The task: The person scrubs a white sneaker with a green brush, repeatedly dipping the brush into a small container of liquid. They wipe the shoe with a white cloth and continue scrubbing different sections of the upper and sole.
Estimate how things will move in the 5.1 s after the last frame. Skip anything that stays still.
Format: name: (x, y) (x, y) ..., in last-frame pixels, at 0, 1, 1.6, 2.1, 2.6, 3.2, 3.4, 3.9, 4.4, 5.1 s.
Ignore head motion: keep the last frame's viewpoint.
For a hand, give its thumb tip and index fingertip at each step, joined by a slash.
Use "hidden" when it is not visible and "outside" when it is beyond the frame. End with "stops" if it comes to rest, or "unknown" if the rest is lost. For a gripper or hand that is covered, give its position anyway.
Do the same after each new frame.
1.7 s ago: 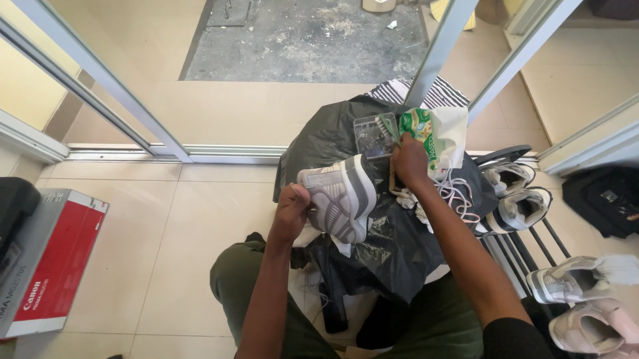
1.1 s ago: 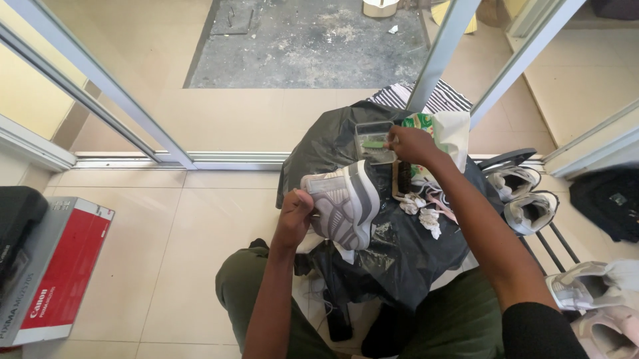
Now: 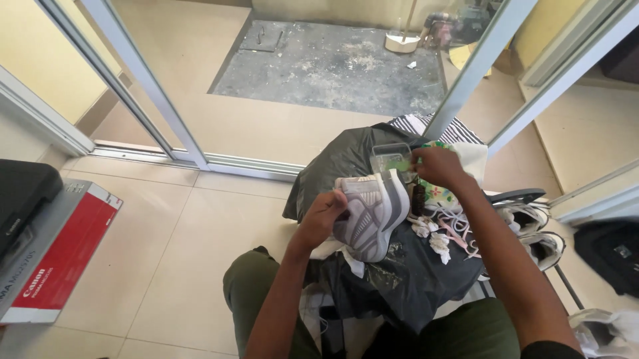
white and grey sneaker: (369, 214) (370, 209) (370, 205) (375, 206) (371, 202) (374, 202) (372, 201) (365, 197) stops
green scrub brush: (401, 165) (387, 235) (387, 208) (382, 199) (377, 218) (378, 217) (379, 206) (369, 223) (365, 236) (391, 188)
left hand: (340, 190)/(349, 220) (348, 185)/(353, 212) (346, 185)/(351, 211) (354, 184)/(366, 217) (350, 180)/(366, 207) (351, 184)/(365, 213) (355, 180)/(368, 212) (345, 166)/(361, 193) (336, 174)/(367, 190) (344, 168)/(365, 201)
right hand: (412, 168)/(413, 165) (393, 255)/(389, 238) (393, 226)/(399, 211) (382, 221)/(383, 201) (375, 236)/(378, 219) (378, 238)/(380, 220) (377, 227)/(380, 209) (369, 242)/(370, 225) (365, 256)/(370, 242) (389, 212)/(394, 193)

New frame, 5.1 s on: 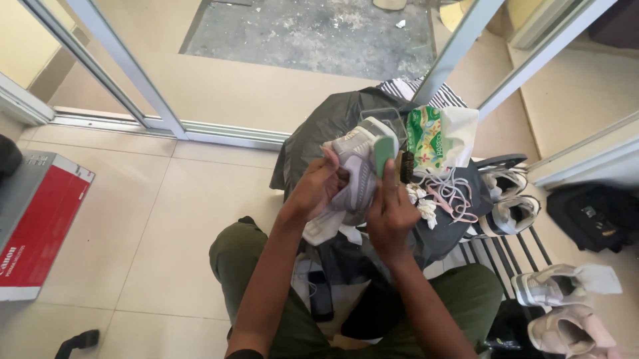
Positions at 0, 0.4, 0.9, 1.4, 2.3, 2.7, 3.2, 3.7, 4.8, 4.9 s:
white and grey sneaker: (357, 170) (357, 170) (354, 167) (366, 184) (378, 195) (369, 181) (364, 189) (351, 200) (357, 200) (358, 200)
green scrub brush: (383, 158) (375, 154) (365, 182) (443, 248) (482, 236) (445, 200) (427, 200) (386, 209) (379, 218) (382, 219)
left hand: (334, 137)/(357, 172) (336, 136)/(358, 169) (331, 135)/(359, 168) (342, 149)/(358, 163) (371, 146)/(350, 166) (359, 125)/(364, 148) (396, 136)/(385, 157) (391, 155)/(365, 172) (389, 146)/(355, 164) (389, 147)/(357, 165)
right hand: (380, 182)/(386, 163) (371, 180)/(376, 161) (366, 205)/(367, 185) (442, 270)/(456, 250) (476, 252)/(462, 231) (413, 214)/(415, 197) (421, 216)/(395, 213) (397, 229)/(392, 220) (385, 240)/(380, 247) (388, 240)/(384, 253)

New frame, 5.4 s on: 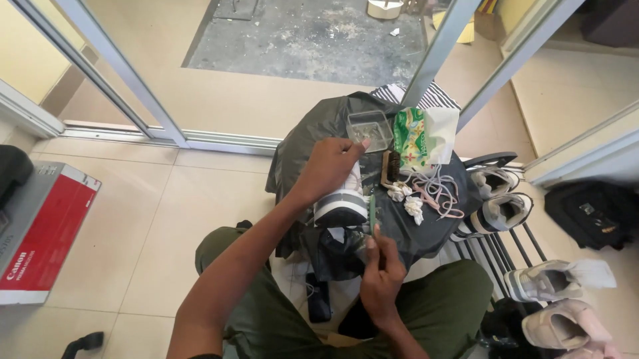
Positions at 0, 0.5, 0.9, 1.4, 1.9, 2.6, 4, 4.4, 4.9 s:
white and grey sneaker: (340, 195) (341, 194) (332, 198) (332, 198) (333, 201) (337, 218) (342, 236) (343, 233) (344, 242)
green scrub brush: (371, 213) (371, 219) (360, 217) (364, 220) (367, 221) (357, 223) (356, 191) (372, 182) (382, 198)
left hand: (367, 139)/(340, 163) (364, 138)/(337, 163) (345, 146)/(338, 170) (343, 146)/(337, 170) (347, 152)/(341, 176) (361, 179)/(343, 203) (374, 251)/(347, 260) (373, 254)/(345, 262) (395, 270)/(374, 281)
right hand: (372, 243)/(367, 234) (371, 250)/(369, 235) (364, 248)/(359, 238) (365, 244)/(363, 235) (368, 244)/(369, 233) (363, 245)/(361, 240) (374, 199)/(363, 193) (372, 194)/(380, 183) (360, 243)/(373, 268)

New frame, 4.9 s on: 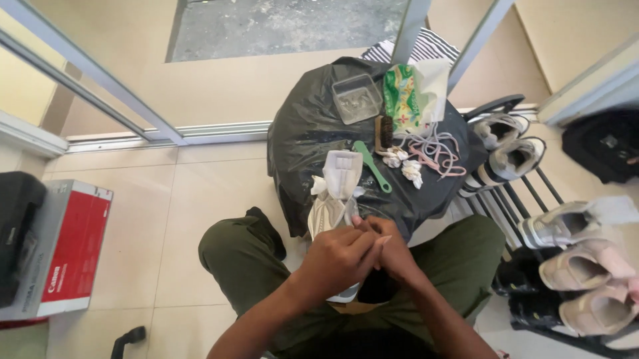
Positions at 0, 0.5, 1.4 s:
white and grey sneaker: (334, 219) (346, 234) (354, 241)
left hand: (384, 241)/(365, 254) (407, 272)/(383, 286) (353, 246)/(330, 229)
right hand: (353, 217)/(370, 239) (377, 246)/(380, 255) (377, 231)/(369, 224)

